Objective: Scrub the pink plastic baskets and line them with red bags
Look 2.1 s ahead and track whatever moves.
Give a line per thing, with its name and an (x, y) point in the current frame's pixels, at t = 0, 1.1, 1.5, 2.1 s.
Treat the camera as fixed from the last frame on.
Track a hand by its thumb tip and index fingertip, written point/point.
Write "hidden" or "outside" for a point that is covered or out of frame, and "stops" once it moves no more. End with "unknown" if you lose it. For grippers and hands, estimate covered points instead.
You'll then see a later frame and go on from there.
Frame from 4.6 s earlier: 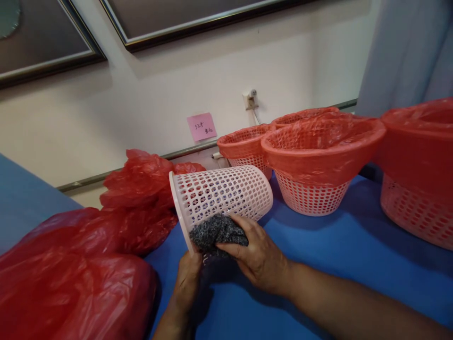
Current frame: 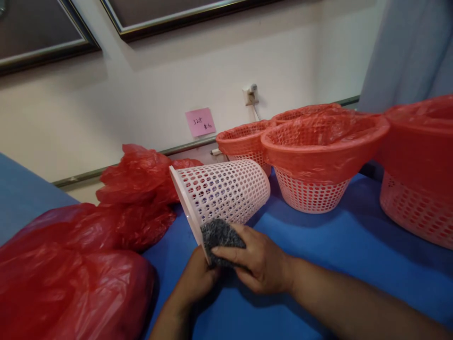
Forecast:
pale pink plastic basket: (221, 199) (215, 202) (210, 202) (213, 205)
dark gray scrubbing cloth: (222, 240) (264, 215) (240, 212) (223, 240)
left hand: (228, 259)/(233, 246) (232, 260)/(240, 236) (212, 254)/(213, 228) (222, 264)/(224, 240)
right hand: (238, 263)/(215, 247) (260, 209)/(255, 188) (250, 231)/(238, 210) (242, 263)/(219, 246)

